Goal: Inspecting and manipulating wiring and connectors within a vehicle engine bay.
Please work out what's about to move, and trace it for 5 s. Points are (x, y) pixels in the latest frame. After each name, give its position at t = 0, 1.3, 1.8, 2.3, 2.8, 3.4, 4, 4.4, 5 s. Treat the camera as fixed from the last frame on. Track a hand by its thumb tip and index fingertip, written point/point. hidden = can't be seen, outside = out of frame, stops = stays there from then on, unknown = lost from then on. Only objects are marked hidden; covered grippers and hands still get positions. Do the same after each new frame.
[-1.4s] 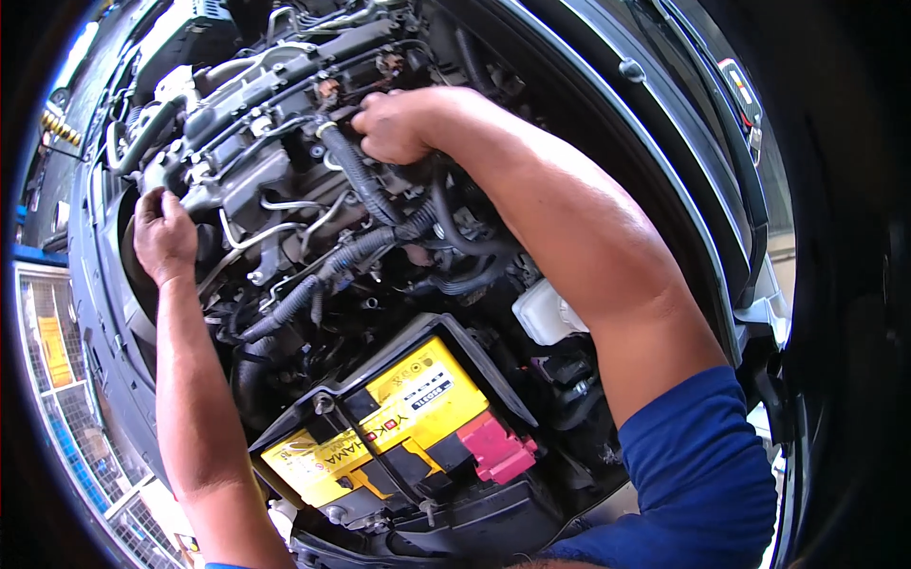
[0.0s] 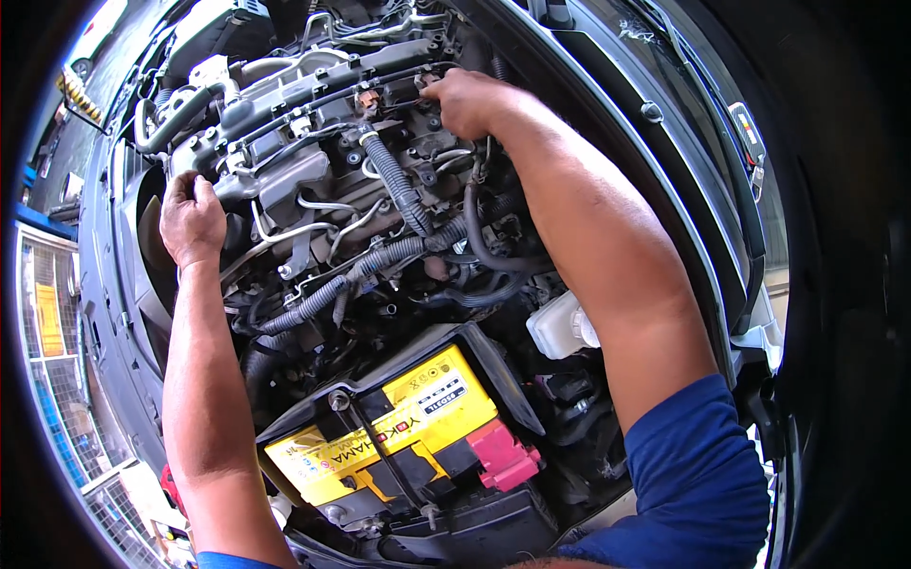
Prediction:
red, yellow and black rag: (171, 488) (171, 488) (171, 488) (171, 488) (171, 488) (171, 488) (195, 479) (194, 551) outside
right hand: (452, 109)/(428, 97) (349, 139)/(349, 126) (345, 132)/(341, 120) (389, 170)/(385, 135) (501, 370)/(485, 337) (375, 479)/(355, 461) (461, 510)/(452, 489) outside/(399, 556) outside

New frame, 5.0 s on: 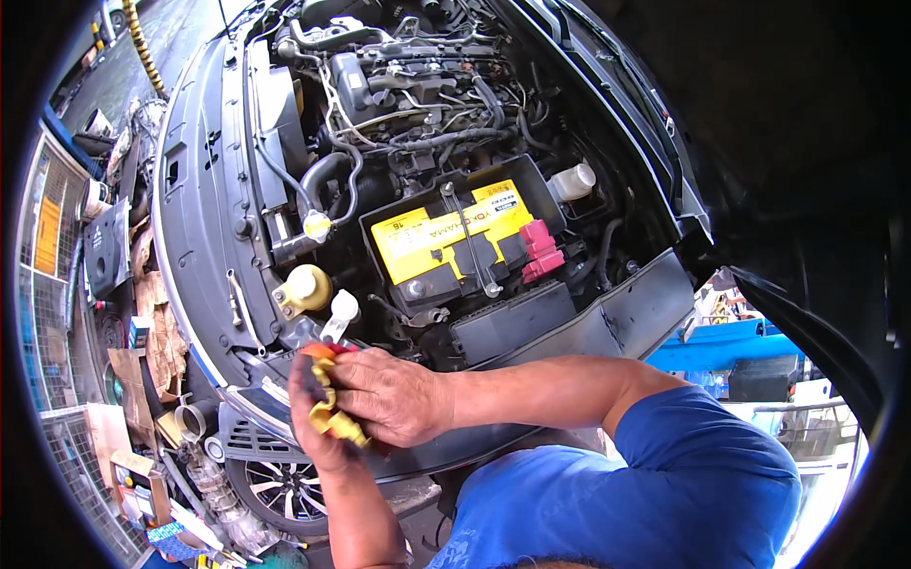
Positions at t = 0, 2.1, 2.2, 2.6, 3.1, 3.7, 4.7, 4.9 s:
red, yellow and black rag: (327, 398) (224, 307) (224, 306) (231, 309) (226, 306) (225, 300) stops
left hand: (305, 390)/(317, 354) (237, 301)/(222, 304) (237, 301)/(219, 305) (253, 297)/(229, 301) (248, 298)/(230, 298) (243, 297)/(223, 299) (237, 292)/(223, 295) (234, 293)/(221, 296)

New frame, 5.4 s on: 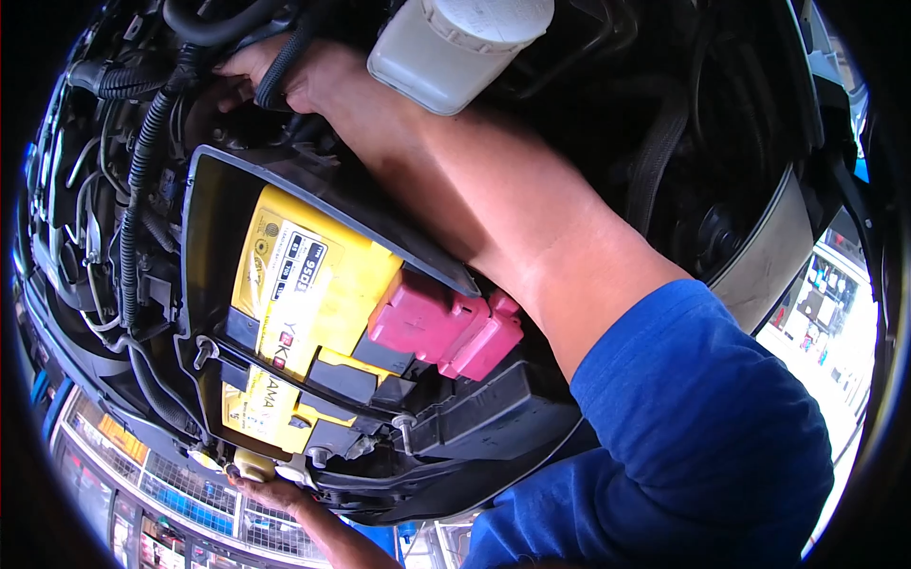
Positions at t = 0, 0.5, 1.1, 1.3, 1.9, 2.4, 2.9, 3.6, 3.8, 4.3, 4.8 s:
left hand: (234, 483)/(228, 465) (236, 484)/(229, 465) (235, 483)/(228, 466) (237, 480)/(227, 466) (234, 483)/(228, 464) (236, 483)/(229, 466) (234, 484)/(228, 467) (235, 485)/(228, 468) (239, 482)/(232, 467) (252, 475)/(243, 469) (247, 475)/(240, 467)
right hand: (216, 57)/(204, 70) (212, 60)/(199, 75) (225, 71)/(214, 86) (228, 71)/(217, 86) (213, 66)/(207, 77) (224, 70)/(221, 77) (213, 69)/(206, 78) (212, 66)/(203, 78) (219, 63)/(209, 76) (243, 52)/(237, 69) (235, 45)/(234, 58)

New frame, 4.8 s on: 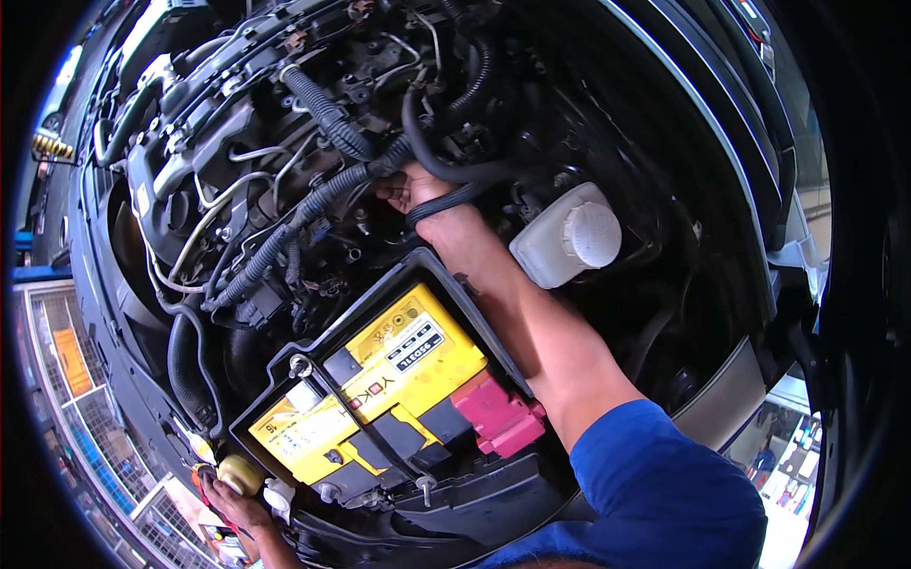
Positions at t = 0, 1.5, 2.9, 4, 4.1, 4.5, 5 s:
right hand: (391, 146)/(385, 155) (482, 153)/(466, 161) (498, 151)/(484, 149) (498, 147)/(490, 141) (488, 150)/(479, 144) (448, 181)/(443, 174) (472, 283)/(472, 275)

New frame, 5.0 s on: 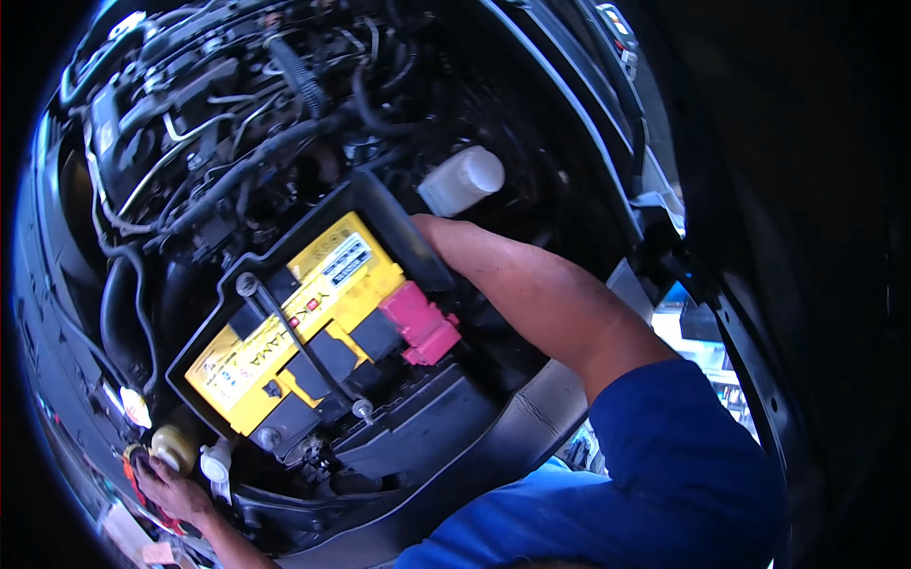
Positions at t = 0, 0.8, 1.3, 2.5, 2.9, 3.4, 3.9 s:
right hand: (381, 239)/(379, 235) (363, 46)/(366, 59) (380, 67)/(380, 52) (273, 88)/(241, 73) (307, 42)/(291, 28) (317, 45)/(303, 40) (346, 20)/(337, 11)

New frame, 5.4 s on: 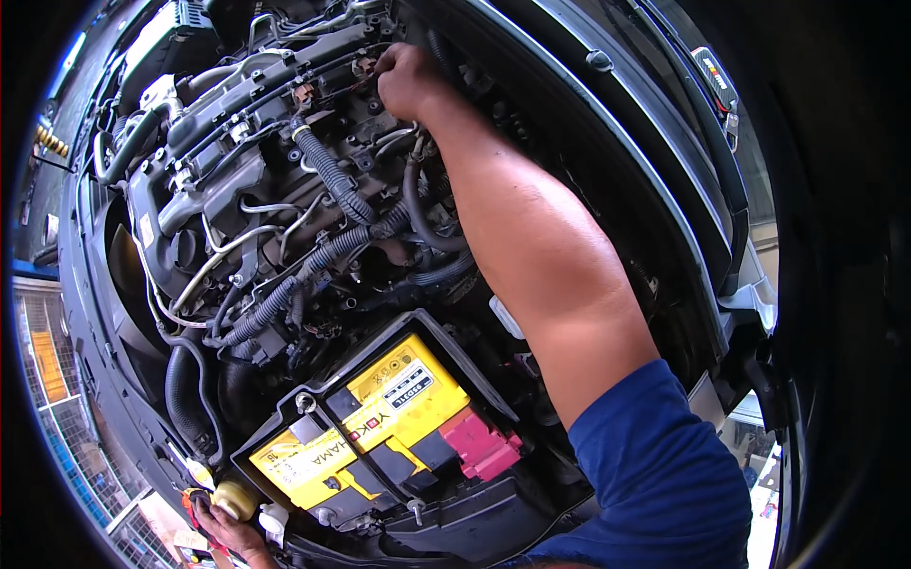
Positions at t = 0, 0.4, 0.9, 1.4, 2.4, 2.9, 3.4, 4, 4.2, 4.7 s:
right hand: (384, 75)/(378, 64) (364, 114)/(359, 104) (357, 138)/(337, 122) (346, 139)/(333, 115) (360, 132)/(360, 117) (294, 73)/(324, 71) (293, 76)/(323, 66) (416, 90)/(400, 92) (469, 219)/(474, 221) (467, 434)/(457, 409)

